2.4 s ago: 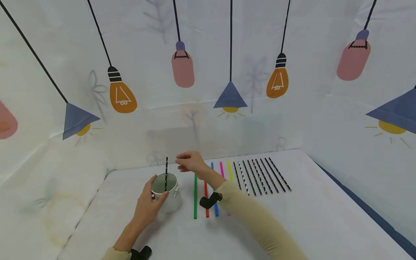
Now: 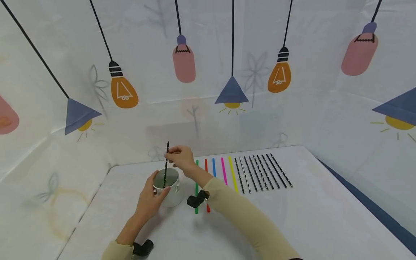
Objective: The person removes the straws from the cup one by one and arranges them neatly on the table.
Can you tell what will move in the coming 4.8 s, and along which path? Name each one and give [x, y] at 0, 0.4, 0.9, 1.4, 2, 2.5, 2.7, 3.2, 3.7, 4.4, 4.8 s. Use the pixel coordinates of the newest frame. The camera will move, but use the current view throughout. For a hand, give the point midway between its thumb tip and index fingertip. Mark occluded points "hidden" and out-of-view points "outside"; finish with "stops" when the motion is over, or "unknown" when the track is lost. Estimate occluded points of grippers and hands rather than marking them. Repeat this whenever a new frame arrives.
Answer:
black straw with white pattern: [166, 165] [179, 143] [213, 143] [245, 153] [276, 160] [284, 163] [286, 164] [288, 169] stops
right hand: [164, 154] [179, 130] [213, 128] [244, 141] [274, 148] [281, 153] [282, 155] [285, 161] stops

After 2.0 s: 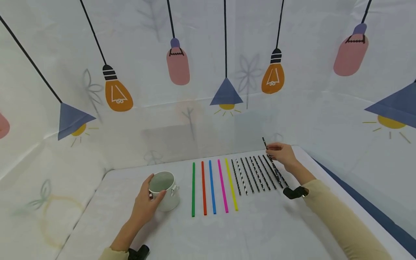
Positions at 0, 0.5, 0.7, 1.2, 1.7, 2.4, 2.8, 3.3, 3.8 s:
black straw with white pattern: [272, 160] [279, 163] [281, 164] [284, 169] stops
right hand: [269, 149] [276, 153] [278, 155] [281, 161] [281, 163] stops

